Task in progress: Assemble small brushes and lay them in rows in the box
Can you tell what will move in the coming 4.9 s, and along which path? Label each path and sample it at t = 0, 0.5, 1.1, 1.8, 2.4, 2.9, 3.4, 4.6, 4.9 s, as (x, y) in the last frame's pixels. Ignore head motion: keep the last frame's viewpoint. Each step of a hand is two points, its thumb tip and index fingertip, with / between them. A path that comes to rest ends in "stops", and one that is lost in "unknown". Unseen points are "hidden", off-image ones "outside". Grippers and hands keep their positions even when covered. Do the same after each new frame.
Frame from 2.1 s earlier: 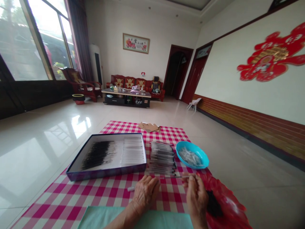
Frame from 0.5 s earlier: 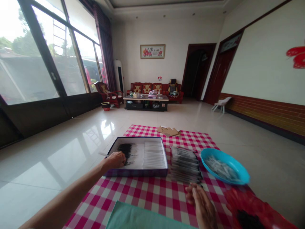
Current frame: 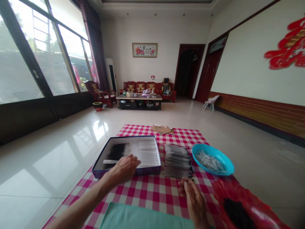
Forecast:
translucent plastic tube handle: (117, 162) (171, 182) (168, 184) (169, 189) (172, 189) (172, 186) (177, 186) (173, 187) (171, 193)
left hand: (133, 166)/(139, 167) (159, 169)/(157, 170) (170, 188)/(174, 188) (172, 187)/(172, 194) (179, 188)/(176, 199) (173, 187)/(174, 192) (179, 189)/(176, 196) (176, 187)/(180, 181) (176, 187)/(178, 199)
right hand: (185, 183)/(183, 179) (183, 184)/(176, 192) (180, 183)/(178, 184) (180, 182)/(178, 184) (184, 182)/(181, 179) (183, 181)/(180, 180) (189, 182)/(181, 177) (181, 179)/(177, 177) (201, 169)/(196, 168)

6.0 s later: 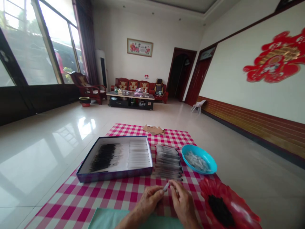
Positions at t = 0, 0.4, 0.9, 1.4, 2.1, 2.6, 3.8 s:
translucent plastic tube handle: (162, 191) (137, 146) (139, 146) hidden hidden hidden hidden
translucent plastic tube handle: hidden hidden hidden (169, 180) (168, 189) (167, 186) (162, 188)
left hand: (165, 191)/(167, 200) (139, 148)/(141, 147) (142, 148)/(143, 148) (166, 179)/(169, 181) (168, 190)/(168, 189) (157, 185)/(160, 189) (167, 193)/(169, 192)
right hand: (174, 187)/(170, 182) (172, 192)/(167, 187) (174, 191)/(168, 185) (178, 188)/(176, 179) (182, 193)/(177, 181) (181, 188)/(177, 183) (175, 187)/(171, 187)

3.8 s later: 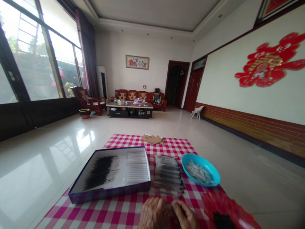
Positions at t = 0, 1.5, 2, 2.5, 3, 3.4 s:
translucent plastic tube handle: (161, 205) (159, 206) (157, 207) (159, 206) (164, 192) (161, 193)
left hand: (166, 212)/(169, 210) (164, 207)/(166, 212) (164, 207)/(165, 213) (165, 207)/(167, 206) (161, 196)/(164, 195) (161, 197)/(165, 194)
right hand: (175, 204)/(171, 204) (174, 205)/(171, 201) (174, 203)/(171, 202) (208, 202)/(203, 195) (183, 205)/(177, 197) (177, 204)/(173, 197)

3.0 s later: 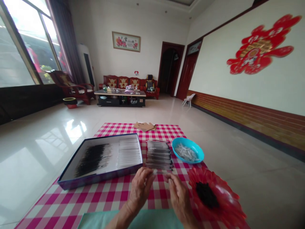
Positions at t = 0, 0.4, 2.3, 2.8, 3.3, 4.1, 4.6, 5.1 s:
translucent plastic tube handle: (155, 172) (152, 173) (80, 157) (85, 156) (153, 182) (150, 184) (153, 184) (157, 187)
left hand: (152, 175)/(154, 174) (151, 176)/(155, 173) (102, 153)/(101, 155) (107, 153)/(108, 154) (148, 167)/(150, 167) (152, 184)/(154, 186) (154, 189)/(160, 187) (160, 187)/(157, 198)

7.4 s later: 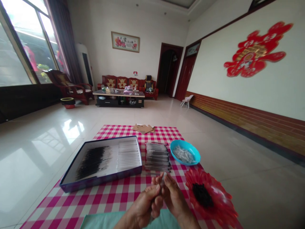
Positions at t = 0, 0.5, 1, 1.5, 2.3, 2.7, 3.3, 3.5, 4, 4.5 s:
translucent plastic tube handle: (159, 183) (158, 185) (154, 189) (155, 191) (124, 150) (129, 151) (128, 149) hidden hidden hidden
translucent plastic tube handle: hidden hidden hidden hidden hidden (158, 174) (159, 173) (159, 175) (157, 181) (151, 184)
left hand: (160, 184)/(160, 195) (161, 185)/(162, 190) (158, 186)/(157, 195) (158, 191)/(156, 198) (127, 152)/(131, 151) (132, 153)/(134, 154) (133, 152)/(134, 152) (141, 157)/(143, 157) (160, 186)/(164, 181) (155, 184)/(156, 185)
right hand: (166, 176)/(162, 175) (169, 172)/(166, 171) (179, 173)/(177, 168) (187, 152)/(185, 147) (161, 185)/(158, 179) (162, 185)/(158, 180) (168, 181)/(164, 172) (168, 181)/(164, 172) (166, 184)/(161, 180) (163, 181)/(161, 181)

